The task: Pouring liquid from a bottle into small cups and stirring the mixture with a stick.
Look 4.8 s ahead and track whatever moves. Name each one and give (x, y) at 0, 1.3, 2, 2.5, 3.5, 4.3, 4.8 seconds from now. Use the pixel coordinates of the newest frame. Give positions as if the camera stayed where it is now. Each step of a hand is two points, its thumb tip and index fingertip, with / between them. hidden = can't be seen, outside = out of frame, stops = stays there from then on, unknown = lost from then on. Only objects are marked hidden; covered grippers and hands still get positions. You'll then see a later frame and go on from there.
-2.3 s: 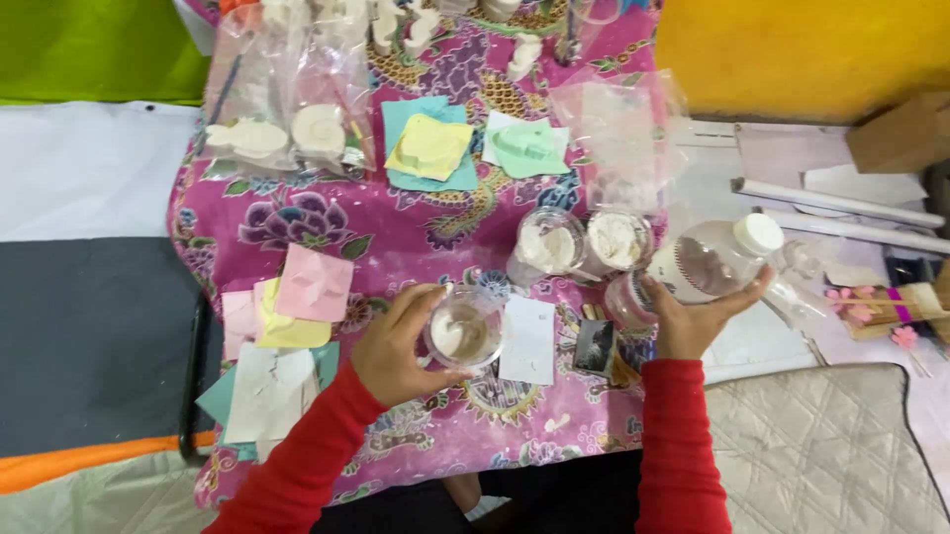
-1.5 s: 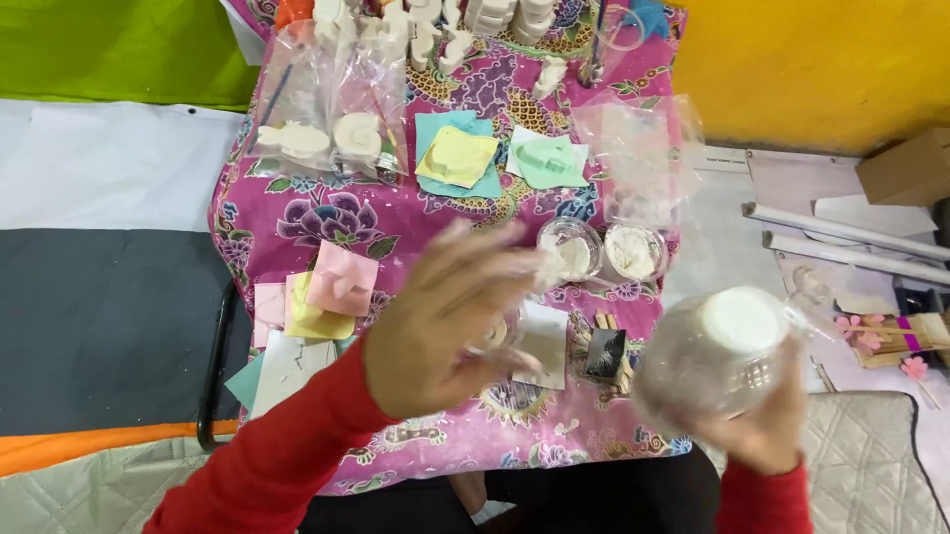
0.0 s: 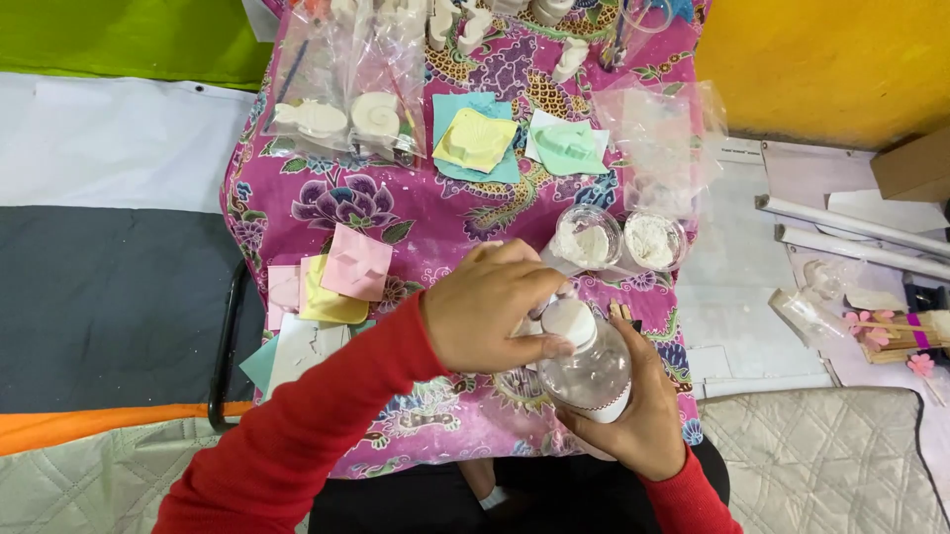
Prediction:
clear plastic bottle with label: (585, 368) (586, 353) (583, 350) (581, 351) (579, 349) (579, 384) (591, 480)
white bottle cap: (567, 323) (372, 297) (369, 297) (365, 299) (364, 300) (542, 350) (618, 498)
left hand: (571, 352)/(552, 307) (389, 314)/(376, 296) (386, 313)/(377, 294) (384, 314)/(372, 294) (382, 315)/(370, 296) (565, 372)/(512, 341) (578, 515)/(612, 443)
right hand: (561, 416)/(620, 321) (586, 409)/(610, 310) (587, 404)/(608, 305) (585, 404)/(606, 304) (585, 405)/(605, 304) (560, 425)/(609, 338) outside/(569, 409)

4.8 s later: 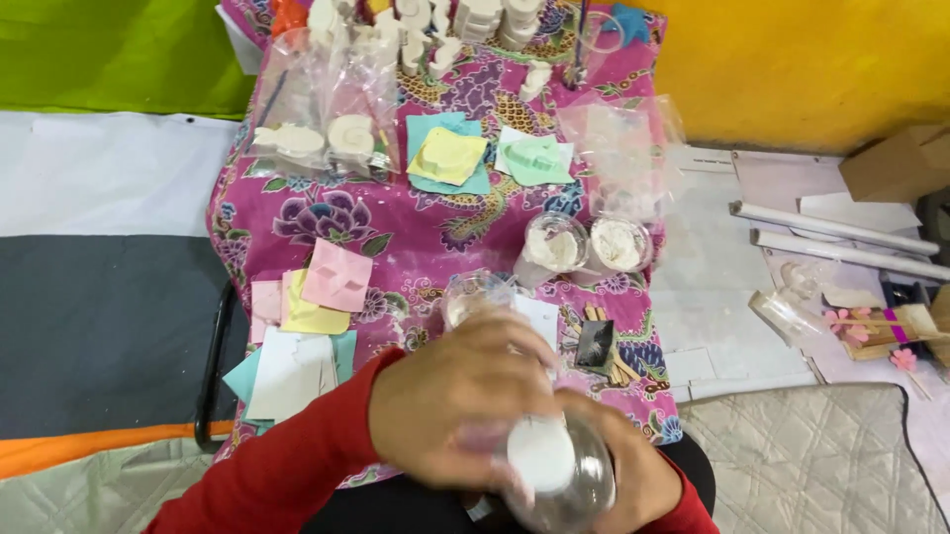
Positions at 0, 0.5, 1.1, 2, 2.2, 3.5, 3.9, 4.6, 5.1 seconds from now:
clear plastic bottle with label: (561, 472) (685, 476) (697, 284) (683, 276) stops
white bottle cap: (540, 452) (743, 459) (754, 257) (748, 239) stops
clear plastic mixing cup: (475, 300) (475, 300) (475, 300) (462, 330) (459, 331) (464, 319) stops
left hand: (524, 485)/(559, 421) (544, 490)/(564, 326) (490, 376)/(428, 273) (494, 357)/(454, 289) (488, 353)/(439, 304) (480, 332)/(453, 299) (484, 351)/(443, 301) (489, 353)/(454, 306) (482, 358)/(449, 306)
right hand: (570, 526)/(540, 406) outside/(659, 472) (649, 284)/(759, 277) (603, 334)/(622, 323) (482, 320)/(485, 309) (467, 333)/(467, 332) (459, 335)/(458, 334) (471, 328)/(472, 331) (470, 333)/(469, 331)

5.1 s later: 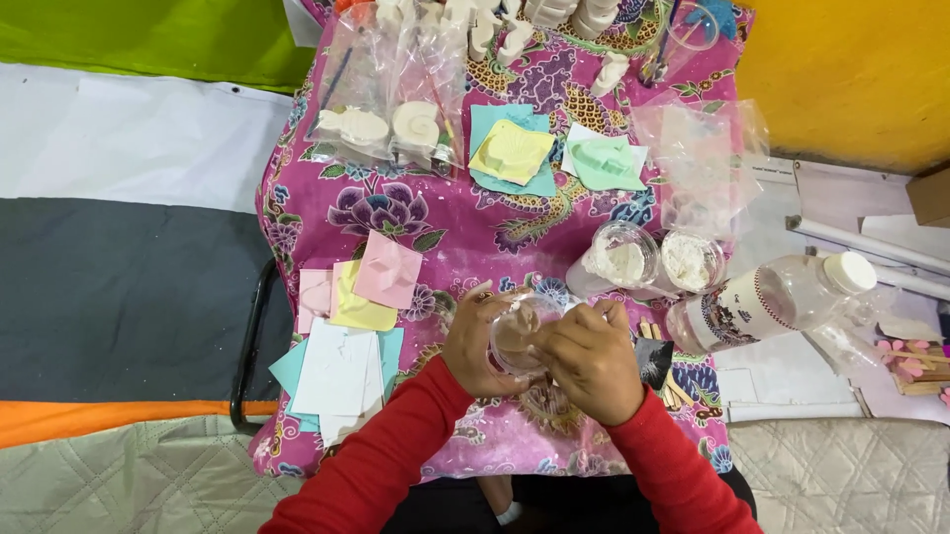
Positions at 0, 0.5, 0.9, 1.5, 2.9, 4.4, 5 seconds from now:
clear plastic mixing cup: (522, 332) (525, 330) (512, 305) stops
small clear plastic spoon: (527, 325) (524, 323) (509, 316) hidden hidden (519, 297) (519, 297)
pink rabbit mold with yellow backing: (315, 295) (315, 295) (315, 295) (315, 295) (315, 295) (302, 283) (356, 309)
left hand: (539, 371)/(510, 313) (543, 372)/(516, 317) (532, 346)/(494, 287) (533, 345)/(498, 283) (527, 333)/(496, 268) (273, 278)/(270, 287) (361, 363)/(355, 369)
right hand: (535, 347)/(533, 344) (530, 343)/(533, 344) (512, 316)/(522, 325) (515, 296)/(519, 298) (517, 303)/(526, 303) (571, 347)/(622, 311) (554, 340)/(597, 301)

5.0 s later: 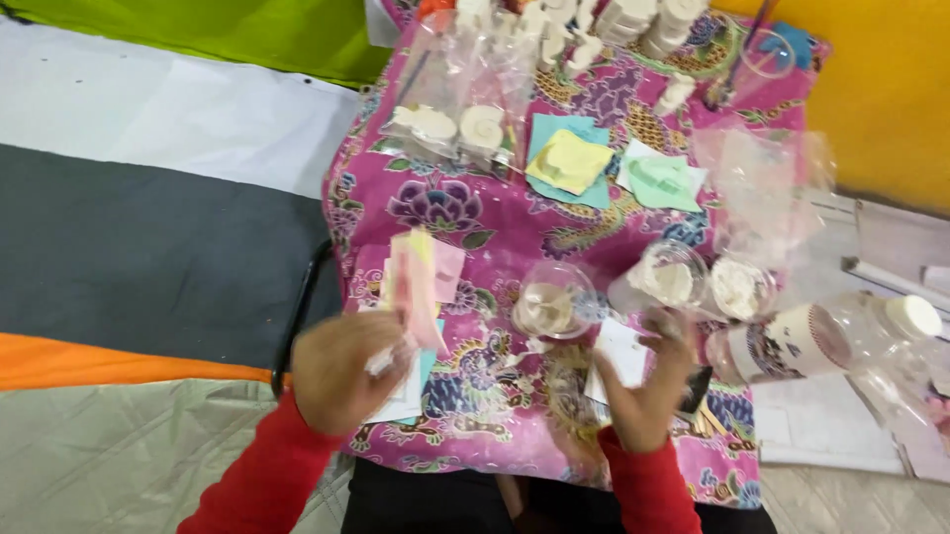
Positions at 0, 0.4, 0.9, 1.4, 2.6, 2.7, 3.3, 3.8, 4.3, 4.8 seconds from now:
clear plastic mixing cup: (554, 303) (554, 303) (611, 291) (605, 306) (498, 286) (496, 285) (506, 312) stops
small clear plastic spoon: (561, 304) (561, 304) (614, 263) (608, 273) (494, 262) (493, 260) (522, 291) (499, 328) (512, 303) (516, 306)
pink rabbit mold with yellow backing: (416, 291) (520, 421) (533, 363) (538, 345) (545, 301) (545, 309) (575, 267) stops
left hand: (415, 342)/(407, 347) (498, 470)/(490, 469) (511, 384)/(505, 385) (543, 370)/(540, 271) (518, 326)/(487, 247) (517, 323)/(486, 245) (552, 310)/(517, 270) (543, 338)/(529, 301) (537, 307)/(507, 273) (524, 304)/(516, 280)
right hand: (597, 346)/(645, 313) (534, 343)/(630, 274) (576, 319)/(718, 265) (565, 335)/(715, 286) (548, 302)/(553, 279) (549, 310)/(554, 289) (517, 310)/(522, 267) (509, 335)/(499, 325) (529, 324)/(514, 317) (520, 324)/(507, 321)

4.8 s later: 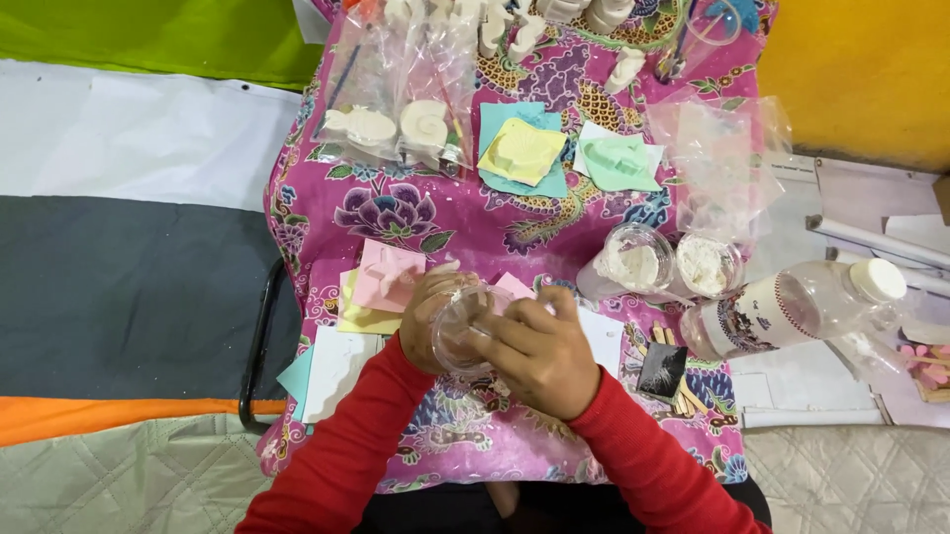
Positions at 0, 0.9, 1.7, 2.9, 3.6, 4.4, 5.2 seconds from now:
clear plastic mixing cup: (466, 328) (470, 325) (464, 320) (477, 325) (471, 327) (487, 317) (478, 304)
small clear plastic spoon: (475, 322) (474, 325) (468, 323) hidden hidden (516, 323) (515, 307)
left hand: (485, 317)/(474, 291) (488, 328)/(461, 295) (493, 320)/(460, 289) (478, 330)/(457, 304) (491, 319)/(473, 298) (495, 327)/(474, 293) (511, 318)/(460, 271)
right hand: (478, 343)/(466, 340) (488, 333)/(477, 327) (474, 331)/(465, 330) (488, 324)/(485, 328) (480, 338)/(466, 338) (534, 323)/(535, 324) (562, 310)/(564, 310)

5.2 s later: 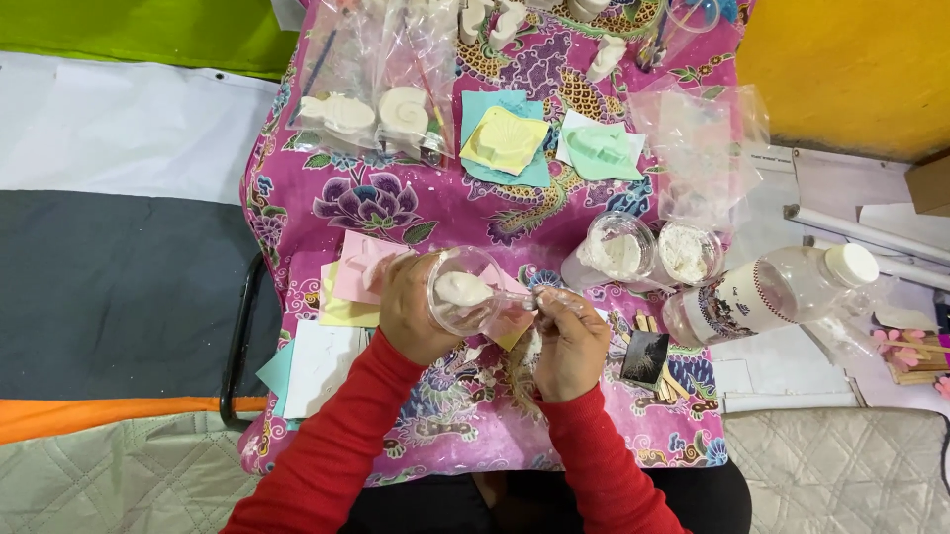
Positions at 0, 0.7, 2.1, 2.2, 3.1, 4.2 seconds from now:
clear plastic mixing cup: (460, 292) (423, 265) (454, 301) (451, 302) (458, 284) (437, 272)
small clear plastic spoon: (497, 295) (538, 309) (500, 326) (501, 322) (501, 294) (534, 318)
left hand: (493, 305)/(441, 259) (459, 283)/(394, 237) (482, 318)/(468, 283) (479, 314)/(478, 288) (485, 302)/(438, 255) (464, 287)/(407, 243)
right hand: (544, 298)/(546, 297) (579, 323)/(580, 327) (493, 313)/(486, 304) (493, 310)/(490, 305) (550, 303)/(548, 298) (559, 332)/(554, 327)

